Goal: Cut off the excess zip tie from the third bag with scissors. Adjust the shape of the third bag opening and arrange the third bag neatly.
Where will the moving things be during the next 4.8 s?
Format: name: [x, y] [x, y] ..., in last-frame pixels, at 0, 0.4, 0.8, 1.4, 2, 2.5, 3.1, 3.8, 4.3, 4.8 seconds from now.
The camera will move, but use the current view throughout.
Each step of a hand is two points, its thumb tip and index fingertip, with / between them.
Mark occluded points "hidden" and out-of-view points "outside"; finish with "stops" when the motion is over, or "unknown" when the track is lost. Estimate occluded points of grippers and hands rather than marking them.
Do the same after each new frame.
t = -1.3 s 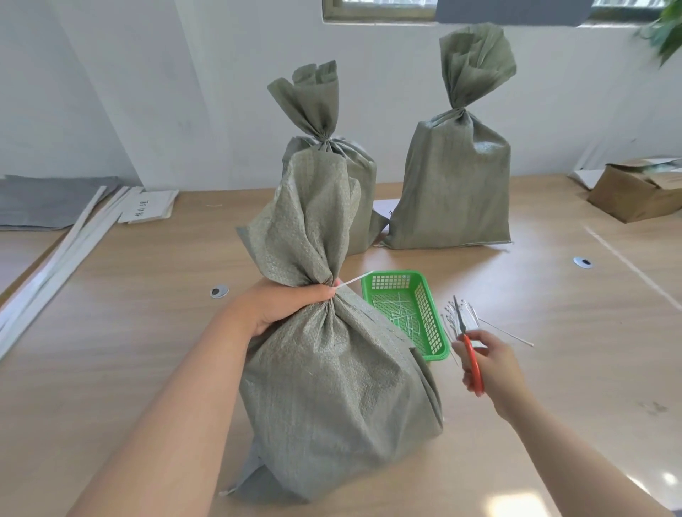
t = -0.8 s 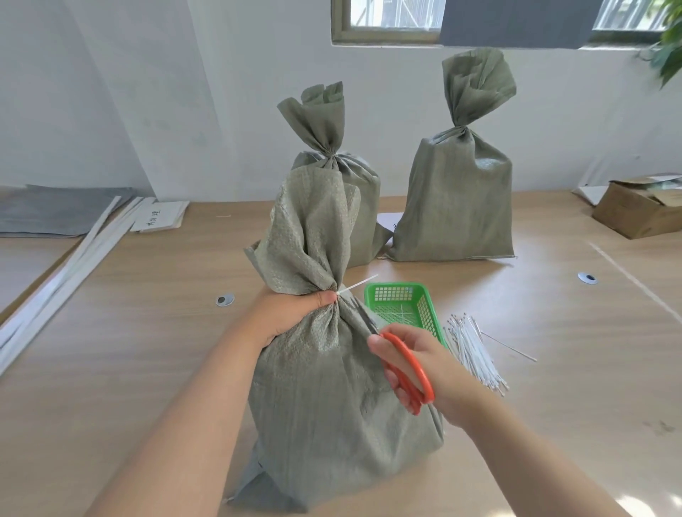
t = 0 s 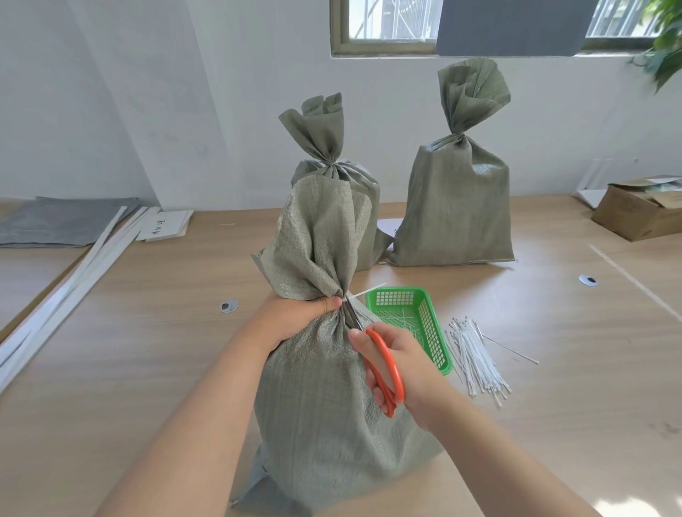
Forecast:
gray-green woven bag: [334, 373] [333, 371] [333, 370] [332, 369] [333, 362] [339, 357] [341, 360] [333, 371] [335, 375] [327, 370]
orange-handled scissors: [376, 352] [378, 350] [375, 353] [386, 357] [453, 431] [452, 451] [452, 458] [451, 451] stops
left hand: [342, 298]/[330, 279] [342, 298]/[329, 279] [341, 297]/[328, 278] [340, 295]/[326, 276] [337, 291]/[327, 271] [339, 292]/[329, 278] [331, 291]/[326, 274] [276, 322]/[283, 303] [300, 404]/[292, 372] [288, 387]/[294, 365]
right hand: [350, 332]/[360, 352] [352, 329]/[363, 351] [350, 332]/[359, 351] [361, 339]/[373, 358] [455, 432]/[456, 430] [449, 439]/[458, 449] [463, 427]/[456, 416] [363, 370]/[357, 330] [371, 366]/[374, 342] [367, 360]/[365, 346]

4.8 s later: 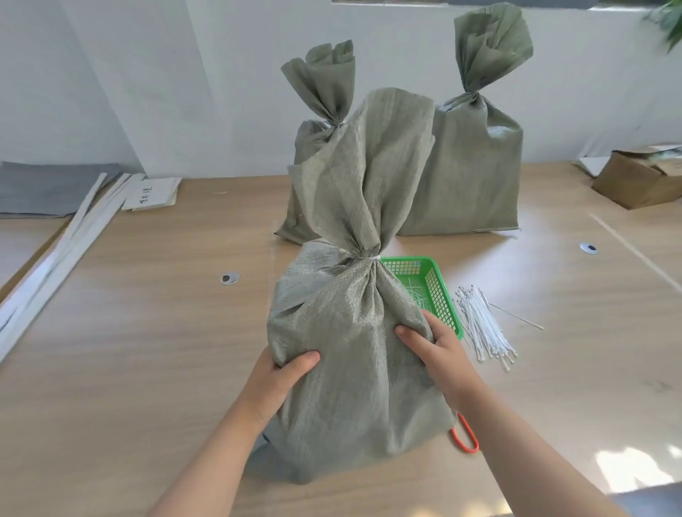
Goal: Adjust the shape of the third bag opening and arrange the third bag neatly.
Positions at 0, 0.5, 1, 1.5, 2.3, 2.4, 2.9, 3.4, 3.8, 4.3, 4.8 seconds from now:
gray-green woven bag: [357, 341] [412, 329] [590, 288] outside outside outside outside [662, 137] [624, 139] [598, 152] [602, 151]
left hand: [321, 360]/[321, 337] [391, 355]/[361, 318] [579, 287]/[523, 264] [678, 252]/[650, 237] outside outside outside [648, 140]/[635, 138] [609, 143]/[602, 141] [584, 152]/[572, 153] [586, 155]/[569, 148]
right hand: [397, 330]/[392, 316] [451, 308]/[446, 299] [632, 258]/[619, 254] outside outside outside outside outside/[677, 134] [645, 134]/[638, 136] [620, 149]/[614, 145] [623, 151]/[622, 142]

